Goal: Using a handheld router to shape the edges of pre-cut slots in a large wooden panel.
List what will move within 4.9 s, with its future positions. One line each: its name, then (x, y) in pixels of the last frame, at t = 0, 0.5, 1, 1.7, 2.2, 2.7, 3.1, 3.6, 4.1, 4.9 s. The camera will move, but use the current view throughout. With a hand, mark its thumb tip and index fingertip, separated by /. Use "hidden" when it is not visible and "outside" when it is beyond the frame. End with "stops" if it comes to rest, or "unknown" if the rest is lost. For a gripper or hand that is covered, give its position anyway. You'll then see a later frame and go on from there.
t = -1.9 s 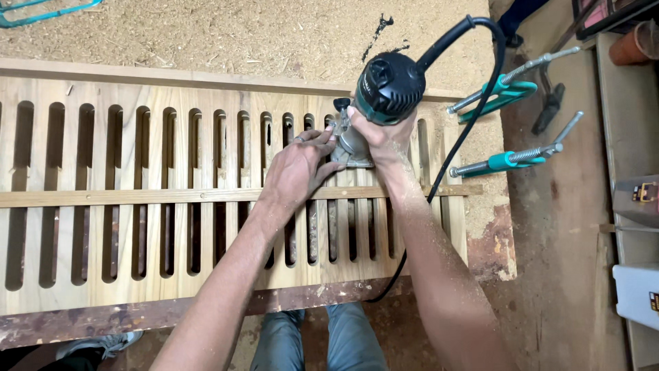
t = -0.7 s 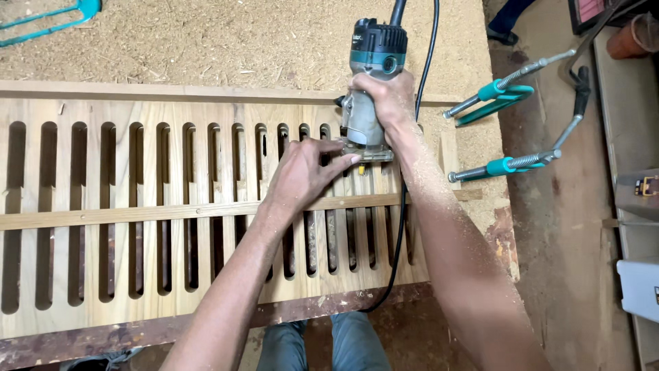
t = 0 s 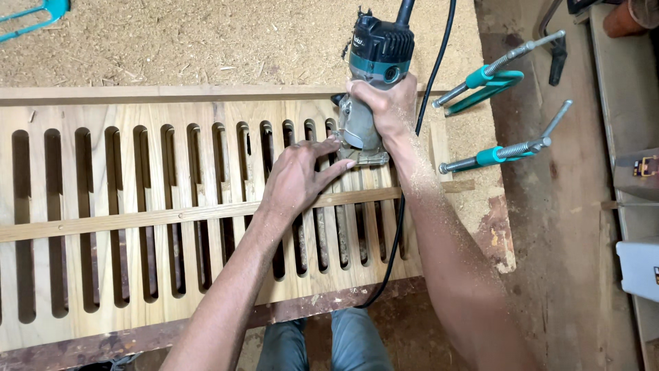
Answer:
teal and black corded trim router: (374, 87) (382, 127) (377, 127) (373, 105) (380, 111) (381, 139) (384, 153) (381, 149) (373, 108) (374, 93)
left hand: (356, 163)/(337, 142) (347, 178)/(338, 156) (342, 169)/(334, 148) (342, 149)/(330, 127) (364, 198)/(334, 133) (356, 206)/(338, 158) (359, 207)/(337, 173) (358, 210)/(328, 178) stops
right hand: (352, 83)/(357, 78) (345, 132)/(361, 119) (344, 129)/(355, 117) (339, 111)/(349, 90) (343, 119)/(366, 90) (341, 144)/(371, 116) (347, 157)/(374, 131) (346, 152)/(372, 125) (340, 109)/(370, 83) (333, 102)/(353, 81)

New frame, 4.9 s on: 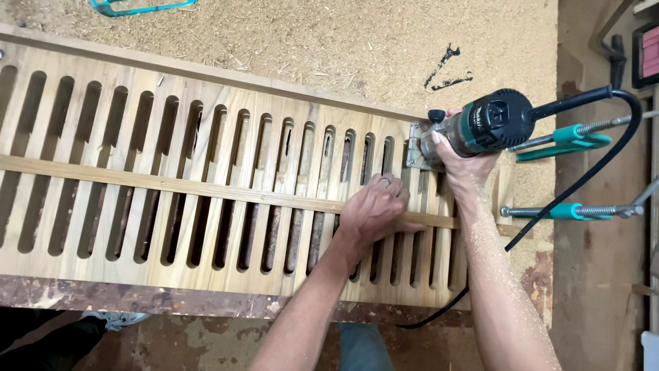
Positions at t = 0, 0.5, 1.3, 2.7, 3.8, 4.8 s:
teal and black corded trim router: (472, 131) (468, 148) (463, 180) (470, 131) (462, 128) (462, 109)
left hand: (427, 232)/(396, 202) (393, 175)/(409, 153) (415, 200)/(417, 161) (423, 174)/(422, 129) (416, 192)/(409, 154) (441, 175)/(414, 151)
right hand: (427, 131)/(454, 116) (426, 147)/(452, 131) (418, 182)/(451, 163) (435, 139)/(496, 110) (437, 129)/(467, 114) (450, 97)/(460, 94)

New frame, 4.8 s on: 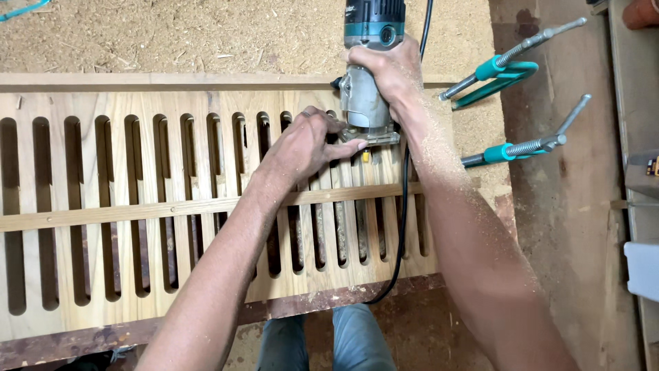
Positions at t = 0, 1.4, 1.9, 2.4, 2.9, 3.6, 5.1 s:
teal and black corded trim router: (371, 68) (408, 97) (410, 122) (410, 106) (409, 92) (409, 105) (407, 131)
left hand: (364, 147)/(339, 124) (360, 166)/(372, 141) (373, 164)/(358, 123) (370, 149)/(356, 115) (373, 140)/(358, 107) (366, 145)/(361, 121) (368, 173)/(355, 146)
right hand: (351, 58)/(363, 51) (386, 98)/(398, 84) (376, 122)/(398, 102) (377, 105)/(401, 82) (370, 89)/(399, 67) (371, 110)/(392, 86) (369, 133)/(398, 108)

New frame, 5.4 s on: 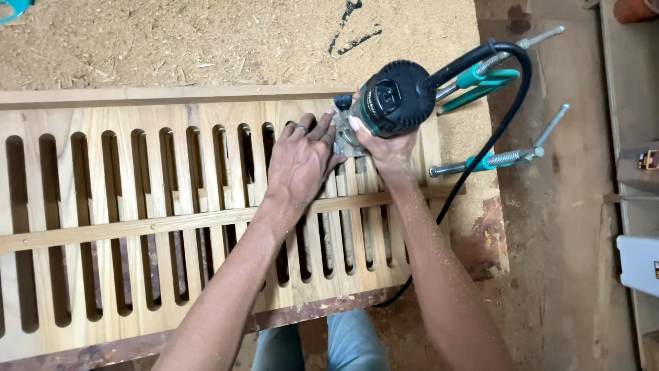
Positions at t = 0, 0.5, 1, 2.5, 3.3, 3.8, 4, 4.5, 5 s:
teal and black corded trim router: (383, 108) (380, 101) (390, 137) (378, 58) (402, 77) (410, 103) (411, 129) (409, 129) (395, 94)
left hand: (345, 159)/(333, 128) (346, 151)/(338, 120) (355, 172)/(344, 152) (372, 139)/(349, 145) (387, 150)/(373, 143) (378, 173)/(364, 128) (373, 181)/(358, 149) (375, 169)/(359, 139) (372, 143)/(354, 113)
right hand: (349, 116)/(366, 96) (353, 105)/(368, 83) (350, 145)/(359, 132) (356, 57)/(366, 49) (382, 69)/(399, 65) (377, 110)/(404, 82) (367, 125)/(406, 99) (380, 119)/(396, 112) (374, 98)/(376, 95)

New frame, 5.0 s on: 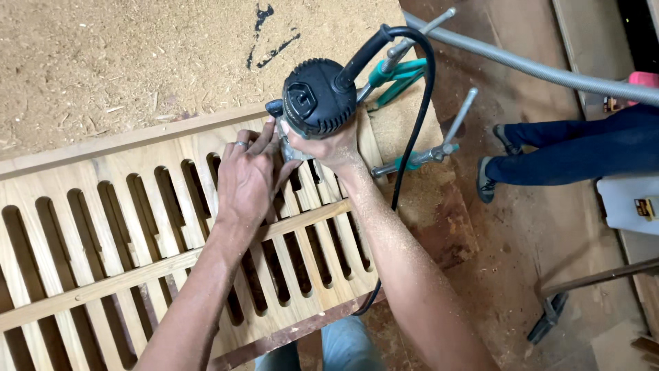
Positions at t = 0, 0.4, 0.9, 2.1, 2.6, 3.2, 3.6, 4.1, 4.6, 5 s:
teal and black corded trim router: (312, 109) (318, 110) (333, 114) (339, 165) (319, 107) (328, 109) (339, 151) (324, 106) (308, 92) (304, 80)
left hand: (301, 163)/(277, 135) (304, 164)/(284, 135) (301, 162)/(290, 142) (303, 206)/(294, 185) (293, 168)/(280, 139) (306, 169)/(289, 142) (313, 201)/(295, 173) (310, 189)/(283, 160) (311, 173)/(272, 169) (311, 164)/(282, 156)
right hand: (289, 119)/(292, 114) (281, 135)/(293, 113) (299, 139)/(314, 111) (305, 180)/(322, 150) (284, 128)/(301, 96) (301, 131)/(333, 86) (309, 148)/(308, 155) (297, 116)/(341, 87) (279, 92)/(294, 87) (274, 79)/(286, 68)

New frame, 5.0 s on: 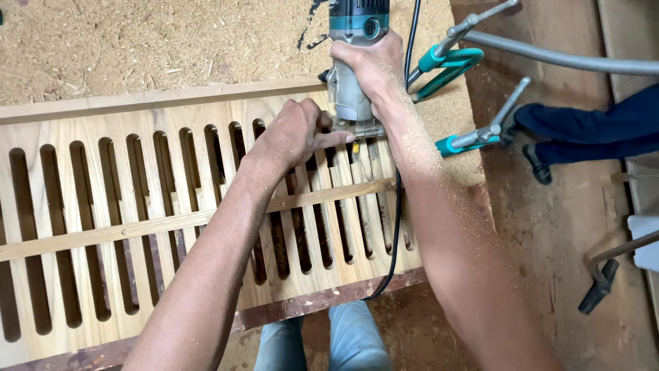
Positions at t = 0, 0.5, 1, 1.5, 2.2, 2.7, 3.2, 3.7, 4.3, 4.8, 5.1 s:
teal and black corded trim router: (358, 57) (370, 61) (369, 69) (371, 71) (378, 75) (377, 70) (376, 72) (376, 74) (385, 82) (389, 97) (399, 116)
left hand: (352, 139)/(324, 131) (368, 137)/(343, 149) (375, 144)/(344, 157) (378, 145)/(347, 157) (378, 152)/(354, 149) (381, 147)/(364, 144) (388, 137)/(367, 131) (382, 145)/(364, 132) (387, 156)/(368, 141) (375, 169)/(359, 135) (373, 173)/(356, 141)
right hand: (333, 51)/(344, 43) (349, 55)/(364, 51) (348, 63)/(363, 59) (350, 64)/(366, 61) (352, 69)/(372, 65) (353, 63)/(370, 58) (350, 57)/(383, 50) (356, 60)/(383, 33) (362, 77)/(384, 69) (365, 102)/(413, 86) (370, 116)/(397, 110)

